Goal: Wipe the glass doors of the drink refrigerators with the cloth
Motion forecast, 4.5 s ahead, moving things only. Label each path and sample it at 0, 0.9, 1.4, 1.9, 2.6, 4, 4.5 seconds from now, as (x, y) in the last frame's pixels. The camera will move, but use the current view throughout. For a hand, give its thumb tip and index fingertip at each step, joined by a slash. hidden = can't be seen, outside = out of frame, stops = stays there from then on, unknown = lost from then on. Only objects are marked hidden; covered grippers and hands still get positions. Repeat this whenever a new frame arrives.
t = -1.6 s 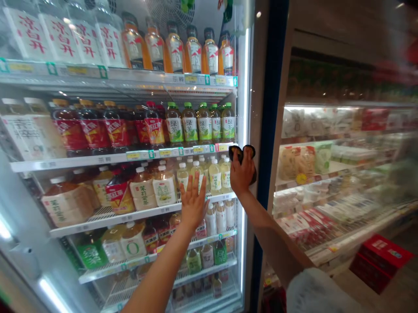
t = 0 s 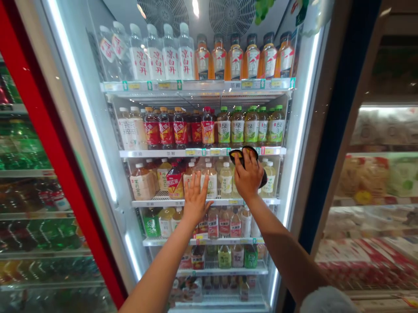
dark gray and yellow cloth: (248, 163) (232, 179) (215, 183) (201, 184) (185, 185) (175, 165) (158, 177)
left hand: (211, 199)/(207, 176) (193, 195)/(185, 170) (181, 200)/(177, 177) (170, 197)/(157, 172) (157, 196)/(142, 172) (140, 206)/(130, 184) (124, 205)/(110, 184)
right hand: (240, 169)/(235, 156) (225, 184)/(215, 173) (210, 187)/(198, 179) (193, 188)/(181, 180) (183, 189)/(172, 180) (169, 173)/(162, 166) (155, 188)/(142, 178)

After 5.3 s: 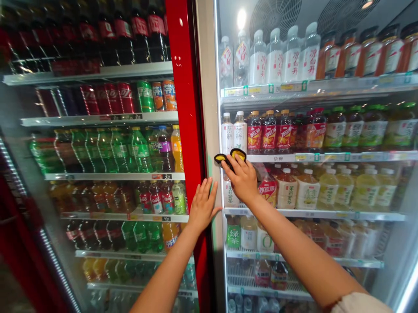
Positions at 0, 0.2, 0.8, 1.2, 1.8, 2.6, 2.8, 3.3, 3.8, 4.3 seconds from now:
dark gray and yellow cloth: (234, 163) (228, 165) (222, 127) (223, 143) (257, 133) (258, 147) (285, 134) (307, 132) (333, 128) (354, 130)
left hand: (219, 205)/(217, 182) (220, 205)/(218, 182) (224, 193)/(218, 168) (223, 191)/(217, 166) (225, 181)/(216, 155) (240, 173)/(238, 149) (248, 173)/(247, 150) (261, 172)/(265, 150) (281, 167)/(289, 145) (298, 170)/(308, 147)
right hand: (232, 174)/(222, 165) (222, 173)/(212, 166) (214, 140)/(204, 133) (215, 152)/(206, 146) (249, 149)/(239, 136) (255, 158)/(242, 145) (278, 151)/(268, 133) (296, 150)/(286, 132) (321, 146)/(308, 129) (341, 148)/(332, 128)

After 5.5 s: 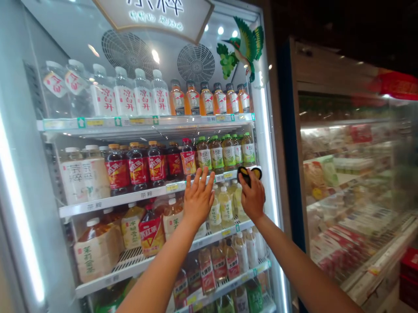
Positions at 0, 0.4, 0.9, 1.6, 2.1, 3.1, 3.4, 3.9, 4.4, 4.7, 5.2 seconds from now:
dark gray and yellow cloth: (250, 176) (262, 163) (264, 154) (264, 154) (276, 152) (266, 141) (265, 125) (246, 129) (239, 135) (240, 146) (218, 151)
left hand: (213, 192)/(214, 173) (217, 191)/(213, 172) (232, 187)/(239, 168) (249, 178)/(254, 159) (256, 173)/(264, 155) (245, 168)/(250, 149) (242, 165)/(246, 145) (230, 165)/(228, 145) (218, 171)/(214, 150) (209, 176)/(204, 153) (183, 183)/(175, 158)
right hand: (244, 186)/(234, 172) (257, 171)/(251, 158) (258, 164)/(252, 153) (262, 161)/(253, 152) (273, 160)/(267, 149) (268, 145)/(258, 137) (259, 132)/(254, 122) (239, 135)/(232, 128) (232, 143)/(223, 135) (233, 153)/(223, 149) (214, 161)/(200, 157)

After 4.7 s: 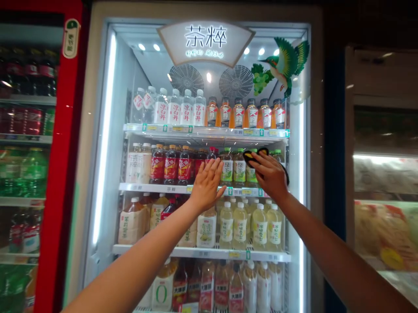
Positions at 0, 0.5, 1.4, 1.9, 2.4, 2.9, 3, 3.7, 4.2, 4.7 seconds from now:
dark gray and yellow cloth: (263, 162) (239, 163) (193, 152) (174, 145) (151, 144) (127, 148) (123, 152) (104, 138) (113, 133) (141, 148)
left hand: (226, 185)/(224, 162) (201, 186)/(198, 162) (164, 189)/(159, 166) (146, 190)/(140, 167) (126, 192)/(122, 170) (115, 196)/(111, 174) (111, 196)/(107, 174) (103, 191)/(97, 171) (105, 181)/(97, 161) (115, 168)/(112, 150)
right hand: (254, 167)/(245, 161) (233, 172)/(221, 165) (186, 164)/(178, 151) (168, 157)/(159, 144) (144, 156)/(137, 145) (116, 157)/(111, 153) (111, 160)/(107, 157) (85, 149)/(89, 150) (96, 138)/(97, 131) (130, 153)/(127, 144)

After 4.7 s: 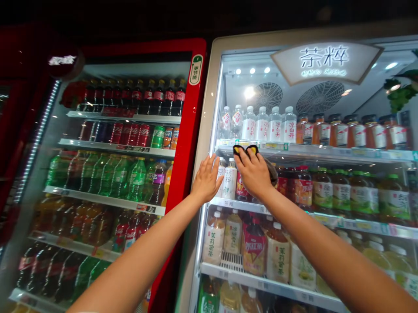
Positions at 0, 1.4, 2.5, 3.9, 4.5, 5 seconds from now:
dark gray and yellow cloth: (252, 157) (308, 155) (342, 154) outside outside outside
left hand: (222, 175)/(220, 157) (269, 164)/(271, 145) (303, 168)/(303, 149) (374, 174)/(379, 149) (399, 182)/(403, 159) (410, 187)/outside
right hand: (242, 161)/(235, 152) (296, 160)/(286, 147) (330, 165)/(318, 150) outside/(404, 130) outside/(405, 153) outside

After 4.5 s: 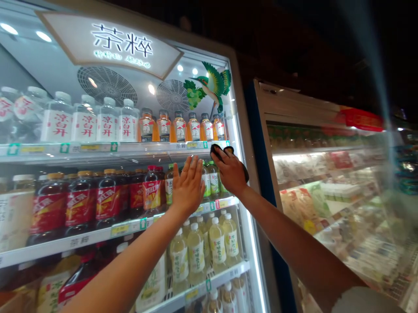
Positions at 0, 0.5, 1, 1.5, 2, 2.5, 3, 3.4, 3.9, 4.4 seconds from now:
dark gray and yellow cloth: (227, 158) (244, 152) (246, 145) (245, 147) (243, 154) (244, 141) (242, 144) (243, 143) (243, 153) (244, 138)
left hand: (204, 181)/(203, 160) (212, 182)/(212, 160) (222, 185)/(222, 164) (219, 179)/(219, 158) stops
right hand: (223, 166)/(212, 154) (241, 163)/(235, 150) (244, 158)/(239, 145) (242, 158)/(237, 145) (241, 162)/(235, 150) (244, 153)/(237, 142) (242, 153)/(236, 143) (242, 154)/(235, 143) (241, 165)/(235, 152) (242, 150)/(237, 139)

